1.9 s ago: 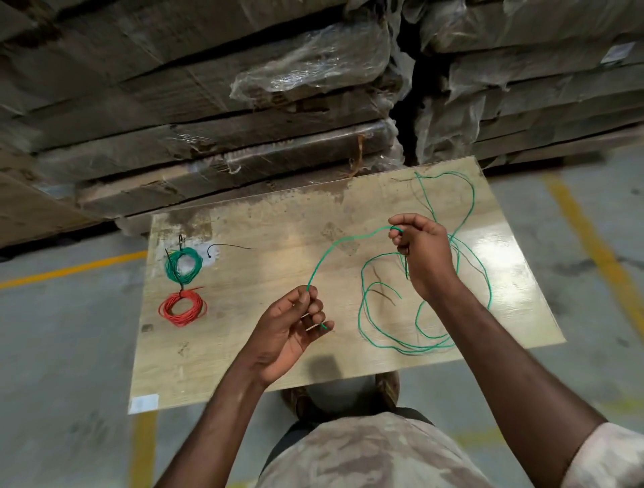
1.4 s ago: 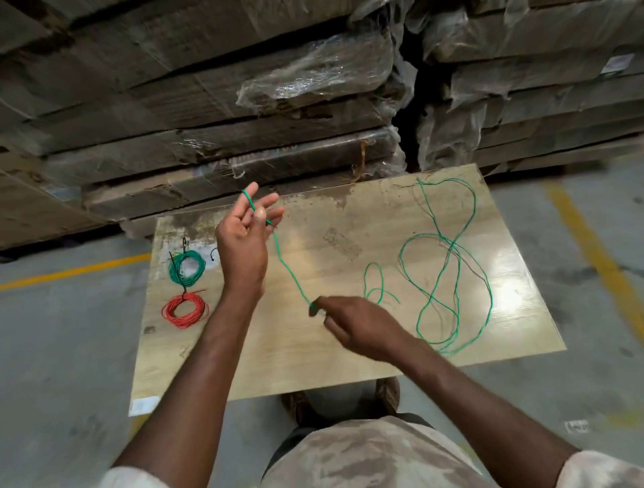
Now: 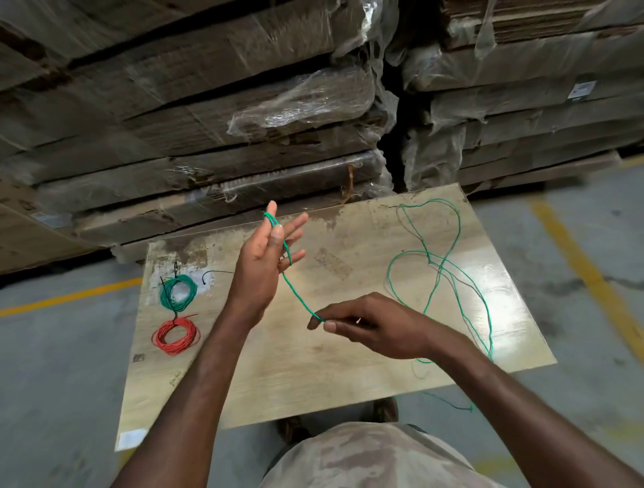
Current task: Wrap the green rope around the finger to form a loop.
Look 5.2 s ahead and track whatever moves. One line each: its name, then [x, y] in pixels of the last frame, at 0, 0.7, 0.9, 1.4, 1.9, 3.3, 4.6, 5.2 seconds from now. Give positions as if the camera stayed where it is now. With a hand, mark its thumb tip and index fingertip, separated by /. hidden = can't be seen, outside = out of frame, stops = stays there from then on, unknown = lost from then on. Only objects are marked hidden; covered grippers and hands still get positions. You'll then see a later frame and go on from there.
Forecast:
long green rope: [300, 298] [335, 246] [312, 253] [288, 275] [327, 244] [330, 262] [344, 271] [293, 243]
left hand: [278, 229]/[271, 204] [328, 262]/[352, 244] [310, 241]/[330, 218] [282, 210]/[277, 187] [320, 254]/[342, 237] [327, 263]/[342, 242] [337, 268]/[359, 245] [276, 211]/[291, 189]
right hand: [327, 323]/[314, 326] [346, 194]/[353, 208] [336, 236]/[339, 250] [315, 300]/[310, 309] [357, 157]/[357, 174] [351, 178]/[352, 188] [372, 204]/[370, 221] [319, 288]/[320, 310]

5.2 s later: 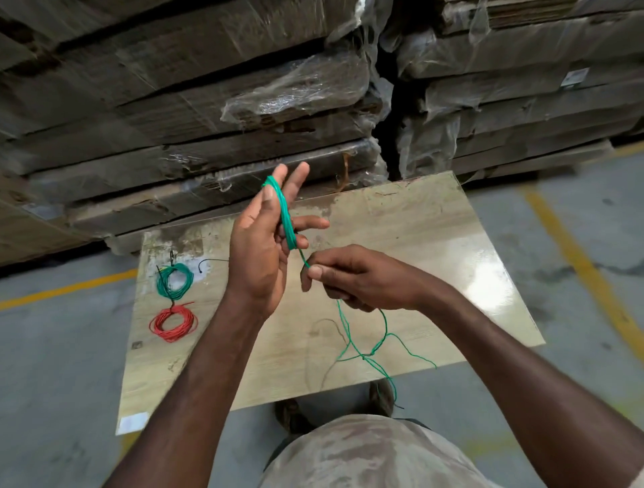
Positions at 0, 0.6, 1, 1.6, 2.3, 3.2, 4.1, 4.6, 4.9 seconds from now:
long green rope: [288, 223] [295, 257] [316, 270] [339, 278] [284, 242] [307, 270] [289, 239] [270, 254] [310, 291]
left hand: [271, 192]/[285, 171] [291, 250]/[309, 240] [312, 270]/[332, 250] [336, 294]/[345, 318] [277, 232]/[303, 207] [303, 259]/[320, 243] [279, 218]/[286, 200] [271, 256]/[285, 256] [307, 279]/[339, 271]
right hand: [314, 267]/[315, 289] [362, 186]/[362, 202] [358, 203]/[359, 215] [354, 209]/[363, 214] [321, 270]/[318, 277] [391, 135]/[382, 143] [299, 348]/[304, 348] [369, 242]/[369, 260] [376, 179]/[372, 194]

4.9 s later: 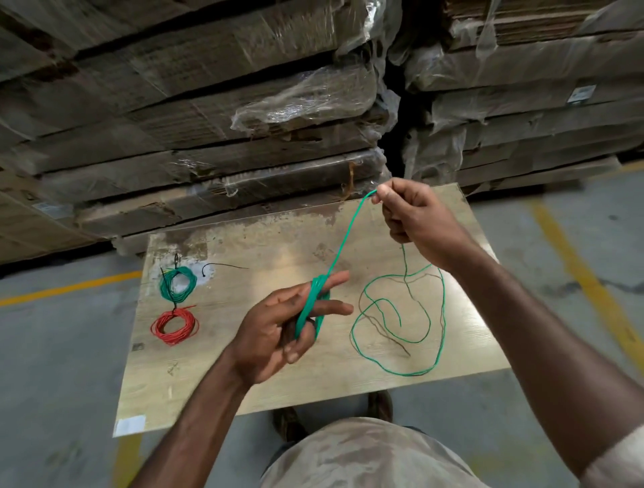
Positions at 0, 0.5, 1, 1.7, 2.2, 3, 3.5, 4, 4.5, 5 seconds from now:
long green rope: [312, 300] [250, 193] [295, 250] [307, 235] [295, 215] [314, 253] [293, 207] [311, 254] [303, 259] [291, 222]
left hand: [309, 288]/[341, 281] [232, 174]/[249, 148] [291, 248]/[304, 252] [298, 219]/[324, 202] [300, 219]/[304, 213] [308, 236]/[348, 223] [293, 208]/[305, 199] [310, 257]/[321, 267] [297, 245]/[327, 226] [291, 224]/[302, 218]
right hand: [381, 191]/[376, 205] [323, 284]/[320, 300] [380, 256]/[364, 271] [338, 269]/[335, 278] [338, 287]/[325, 304] [338, 232]/[338, 247] [321, 287]/[324, 306] [378, 212]/[377, 228] [340, 241]/[340, 254] [327, 307]/[325, 325]

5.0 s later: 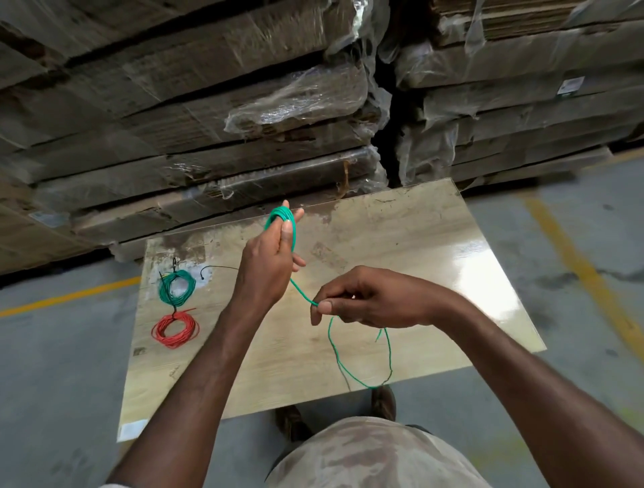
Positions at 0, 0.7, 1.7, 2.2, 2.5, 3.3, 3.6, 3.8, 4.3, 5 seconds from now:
long green rope: [286, 219] [317, 270] [307, 249] [303, 254] [275, 224] [329, 285] [294, 247] [282, 219] [304, 258] [304, 268]
left hand: [286, 222]/[297, 216] [305, 255]/[341, 241] [300, 239]/[319, 239] [290, 239]/[325, 219] [259, 205]/[274, 185] [319, 273]/[346, 258] [281, 233]/[315, 211] [266, 207]/[284, 180] [297, 251]/[317, 253] [296, 255]/[324, 233]
right hand: [323, 301]/[323, 319] [343, 221]/[347, 237] [345, 236]/[348, 251] [326, 236]/[327, 252] [302, 299]/[309, 318] [361, 168]/[365, 183] [324, 258]/[327, 267] [305, 303]/[303, 314] [370, 265]/[362, 270] [342, 259]/[327, 254]

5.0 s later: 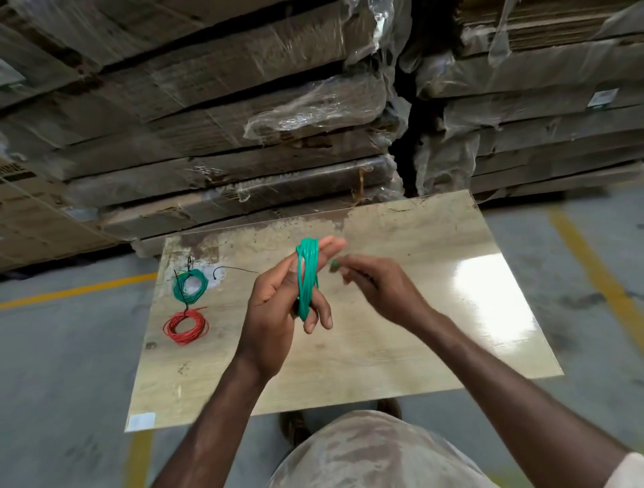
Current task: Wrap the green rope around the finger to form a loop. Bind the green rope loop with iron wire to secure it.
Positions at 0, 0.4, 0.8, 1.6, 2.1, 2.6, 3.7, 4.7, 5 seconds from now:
long green rope: [308, 277] [296, 236] [322, 293] [283, 313] [186, 303] [162, 292] [235, 261] [307, 262] [305, 275]
black wire tie: [232, 267] [232, 267] [232, 267] [232, 267] [232, 267] [227, 268] [242, 261] [313, 271] [328, 244]
left hand: [298, 265]/[328, 244] [289, 233]/[308, 225] [324, 271]/[340, 295] [246, 291]/[259, 289] [158, 299]/[171, 292] [141, 288]/[151, 278] [218, 256]/[210, 233] [305, 232]/[309, 244] [304, 232]/[309, 250]
right hand: [348, 269]/[333, 264] [303, 318]/[314, 318] [330, 289]/[322, 286] [274, 296]/[278, 292] [184, 282]/[190, 283] [244, 270]/[245, 273] [253, 278]/[251, 284] [322, 270]/[318, 253] [329, 242]/[320, 239]

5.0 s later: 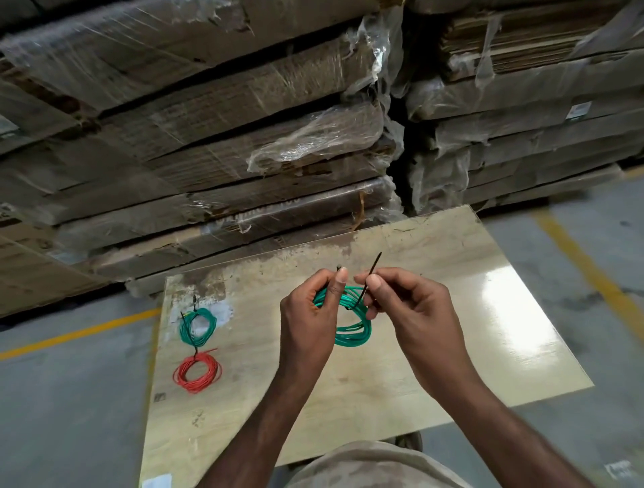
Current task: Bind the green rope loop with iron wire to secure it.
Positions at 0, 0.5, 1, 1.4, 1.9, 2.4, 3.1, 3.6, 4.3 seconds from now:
long green rope: [345, 316] [346, 334] [348, 341] [351, 345] [341, 359] [324, 372] [273, 371] [182, 421] [192, 424]
black wire tie: [366, 282] [350, 282] [353, 286] [360, 288] [362, 311] [340, 303] [261, 301] [182, 374] [191, 389]
left hand: [341, 271]/[345, 289] [337, 278]/[345, 293] [341, 282]/[351, 289] [352, 289]/[359, 288] [350, 309]/[361, 302] [321, 328]/[328, 345] [267, 350]/[275, 343] [178, 404]/[180, 391] [183, 422]/[181, 406]
right hand: [375, 282]/[363, 279] [357, 287]/[356, 284] [360, 292]/[358, 291] [368, 291]/[366, 290] [365, 303]/[360, 297] [362, 264]/[360, 264] [271, 287]/[273, 259] [199, 407]/[203, 420] [211, 411]/[213, 418]

